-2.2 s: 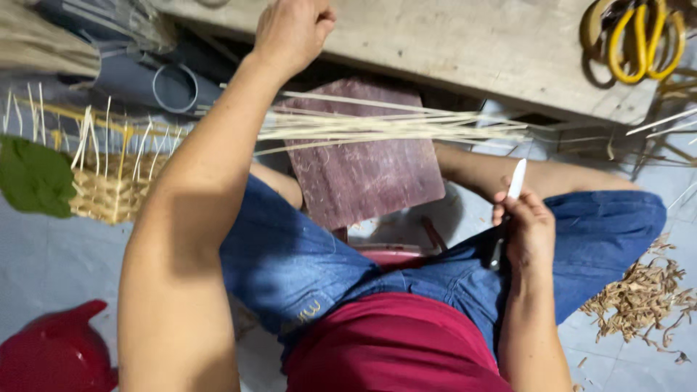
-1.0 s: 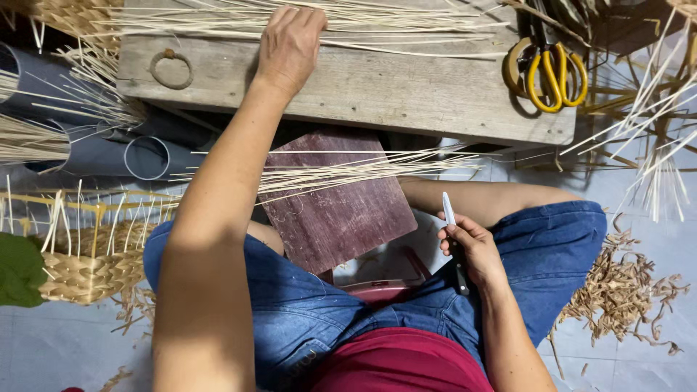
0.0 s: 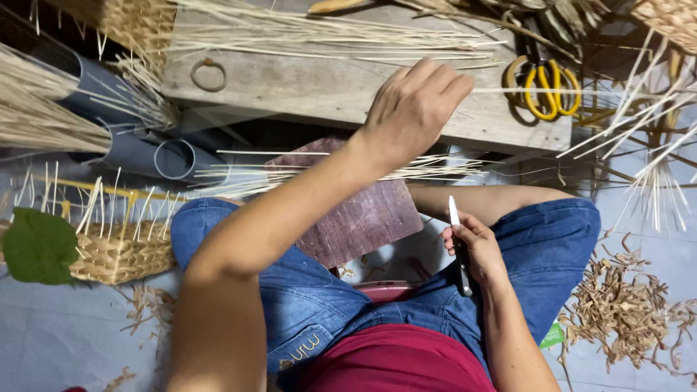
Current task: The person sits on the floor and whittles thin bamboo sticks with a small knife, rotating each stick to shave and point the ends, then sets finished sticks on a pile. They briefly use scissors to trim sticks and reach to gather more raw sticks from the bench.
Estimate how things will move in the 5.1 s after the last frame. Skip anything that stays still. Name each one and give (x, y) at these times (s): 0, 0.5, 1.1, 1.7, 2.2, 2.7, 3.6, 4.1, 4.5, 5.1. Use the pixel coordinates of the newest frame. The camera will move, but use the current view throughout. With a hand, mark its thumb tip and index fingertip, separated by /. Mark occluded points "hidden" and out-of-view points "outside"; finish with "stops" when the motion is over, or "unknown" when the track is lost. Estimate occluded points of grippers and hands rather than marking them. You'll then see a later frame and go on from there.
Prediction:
small black-handled knife: (458, 246) (441, 259) (428, 266) (515, 241) (425, 273) (525, 240) (459, 247) (439, 271) (429, 273) (482, 252)
thin bamboo stick: (457, 91) (375, 222) (375, 266) (343, 280) (380, 266) (326, 280) (344, 270) (345, 262) (379, 260) (391, 258)
left hand: (451, 97)/(465, 85) (358, 233)/(362, 227) (367, 274)/(377, 270) (314, 297)/(327, 296) (360, 284)/(368, 281) (310, 291)/(320, 290) (324, 282)/(329, 271) (330, 276)/(334, 263) (347, 286)/(356, 281) (329, 296)/(336, 288)
right hand: (454, 228)/(447, 215) (437, 250)/(425, 215) (423, 254)/(411, 229) (522, 219)/(522, 196) (416, 262)/(403, 237) (532, 218)/(529, 197) (460, 230)/(450, 213) (430, 260)/(421, 225) (423, 263)/(410, 235) (482, 228)/(475, 209)

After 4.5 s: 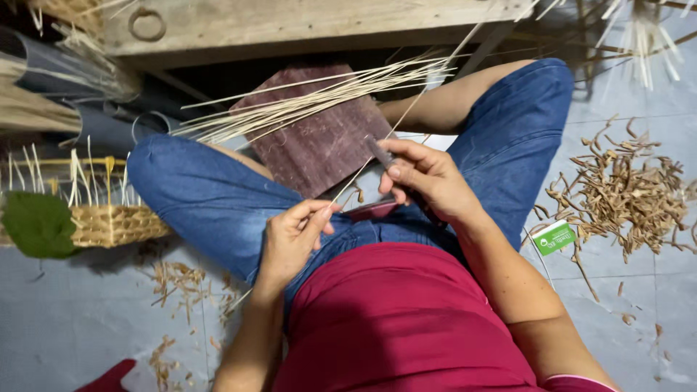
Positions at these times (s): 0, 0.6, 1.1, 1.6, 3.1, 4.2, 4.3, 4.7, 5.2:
small black-handled knife: (404, 180) (457, 152) (450, 172) (418, 177) (479, 137) (450, 159) (413, 184) (402, 194) (453, 152)
thin bamboo stick: (354, 180) (366, 175) (329, 177) (407, 137) (430, 134) (408, 138) (402, 139) (399, 146) (421, 133)
left hand: (327, 209)/(336, 204) (312, 221)/(318, 214) (313, 200)/(322, 192) (350, 200)/(356, 196) (338, 211)/(351, 211) (345, 207)/(359, 203) (355, 198)/(368, 190) (358, 201)/(369, 193) (349, 207)/(360, 206)
right hand: (395, 170)/(379, 147) (452, 126)/(444, 110) (441, 150)/(433, 120) (407, 163)/(395, 147) (480, 112)/(471, 94) (441, 142)/(429, 117) (410, 169)/(394, 145) (395, 177)/(379, 162) (444, 134)/(430, 114)

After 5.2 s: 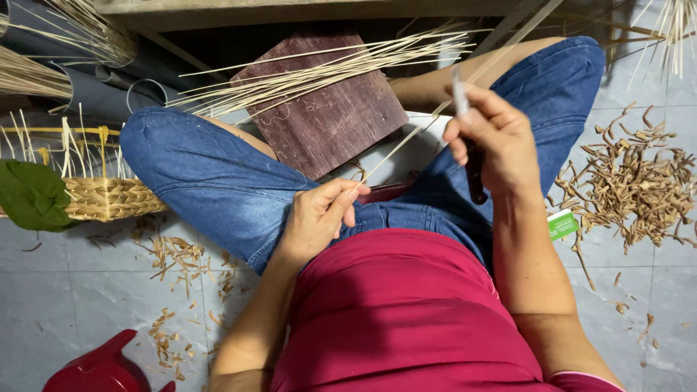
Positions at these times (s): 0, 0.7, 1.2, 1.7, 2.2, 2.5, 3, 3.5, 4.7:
small black-handled knife: (468, 136) (407, 178) (413, 173) (398, 181) (410, 173) (462, 139) (473, 103) (410, 88) outside
thin bamboo stick: (436, 114) (428, 103) (440, 107) (435, 97) (436, 95) (447, 103) (387, 100) (377, 51) (302, 54)
left hand: (355, 190)/(366, 188) (359, 177)/(371, 176) (368, 176)/(379, 173) (362, 174)/(365, 175) (346, 185)/(349, 191) (305, 195)/(306, 201) (124, 155)/(114, 124) (189, 35)/(196, 14) (316, 56)/(319, 45)
right hand: (460, 116)/(446, 93) (398, 164)/(382, 151) (411, 159)/(393, 138) (389, 173)/(372, 158) (404, 155)/(389, 138) (458, 111)/(450, 96) (476, 79)/(472, 63) (409, 60)/(406, 52) outside

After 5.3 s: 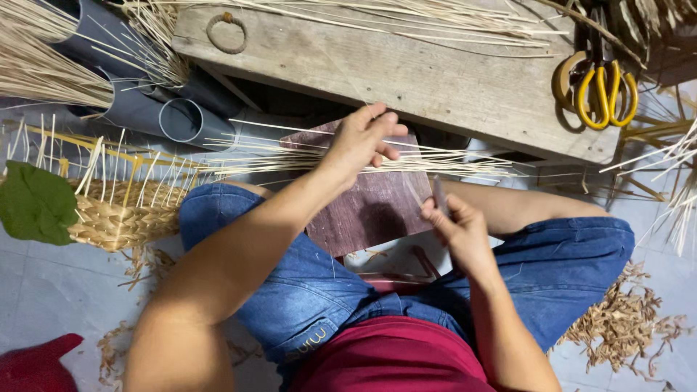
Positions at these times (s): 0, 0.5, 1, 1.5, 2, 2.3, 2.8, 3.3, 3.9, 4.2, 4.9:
small black-handled knife: (446, 218) (431, 248) (452, 210) (502, 198) (598, 222) (451, 221) (487, 212) (592, 223) (532, 207) (584, 220) (429, 189)
thin bamboo stick: (376, 125) (359, 73) (381, 177) (447, 171) (457, 150) (467, 153) (464, 169) (459, 160) (459, 177) (416, 142) (424, 135)
left hand: (391, 117)/(385, 107) (368, 92)/(381, 78) (412, 155)/(430, 147) (394, 190)/(400, 196) (381, 178)/(385, 185) (395, 186)/(398, 193) (392, 197)/(396, 207) (389, 188)/(394, 198) (390, 193)/(392, 202) (382, 118)/(397, 125) (382, 143)/(400, 141)
right hand: (425, 213)/(426, 211) (414, 222)/(409, 225) (449, 194)/(453, 149) (505, 174)/(503, 148) (626, 195)/(641, 166) (448, 203)/(447, 161) (489, 192)/(493, 157) (625, 194)/(644, 169) (547, 180)/(551, 155) (618, 192)/(627, 169) (430, 165)/(433, 127)

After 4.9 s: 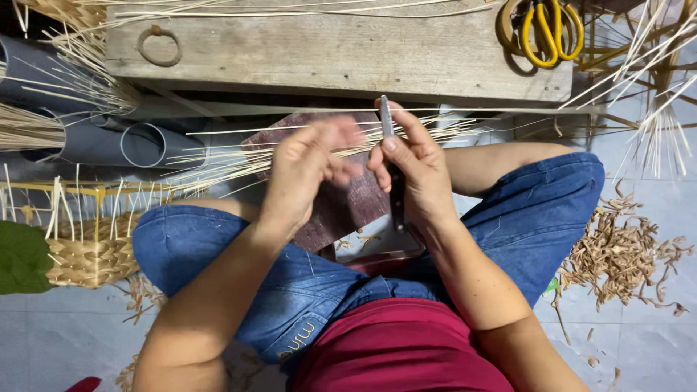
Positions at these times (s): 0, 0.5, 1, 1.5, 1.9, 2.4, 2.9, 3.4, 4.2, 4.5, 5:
small black-handled knife: (392, 163) (385, 175) (476, 149) (527, 151) (488, 167) (418, 174) (527, 154) (416, 201) (528, 159) (530, 155) (502, 158)
thin bamboo stick: (376, 110) (389, 118) (363, 153) (347, 156) (365, 118) (376, 150) (342, 150) (364, 145) (322, 142) (324, 150) (323, 143)
left hand: (333, 126)/(353, 121) (349, 145)/(356, 140) (308, 165)/(315, 163) (286, 171)/(292, 170) (304, 155)/(310, 156) (325, 174)/(330, 176) (293, 162)/(296, 165) (321, 160)/(325, 165) (264, 153)/(268, 153) (293, 154)/(293, 153) (299, 130)/(295, 123)
right hand: (387, 139)/(384, 101) (376, 155)/(370, 122) (482, 122)/(487, 91) (545, 121)/(556, 94) (485, 141)/(488, 109) (413, 150)/(403, 132) (542, 126)/(545, 105) (401, 169)/(396, 138) (546, 127)/(551, 109) (547, 129)/(550, 111) (512, 131)/(511, 115)

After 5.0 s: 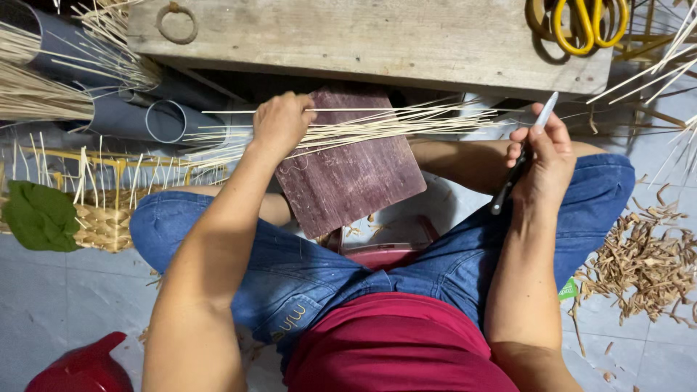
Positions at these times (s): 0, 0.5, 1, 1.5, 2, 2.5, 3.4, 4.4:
small black-handled knife: (524, 154) (491, 159) (487, 161) (483, 156) (481, 157) (431, 216) (583, 192) (529, 216)
thicker pale bamboo stick: hidden hidden (316, 5) (343, 9) (411, 85) (381, 206) (329, 234) (344, 227)
left hand: (314, 113)/(311, 105) (342, 16)/(346, 6) (339, 2)/outside outside (465, 79)/(478, 71) (375, 212)/(379, 211) (323, 241)/(328, 243) (335, 239)/(346, 231)
right hand: (537, 124)/(538, 107) (501, 132)/(500, 115) (494, 134)/(491, 119) (491, 128)/(488, 113) (485, 127)/(478, 113) (427, 199)/(414, 168) (612, 160)/(623, 124) (539, 196)/(535, 151)

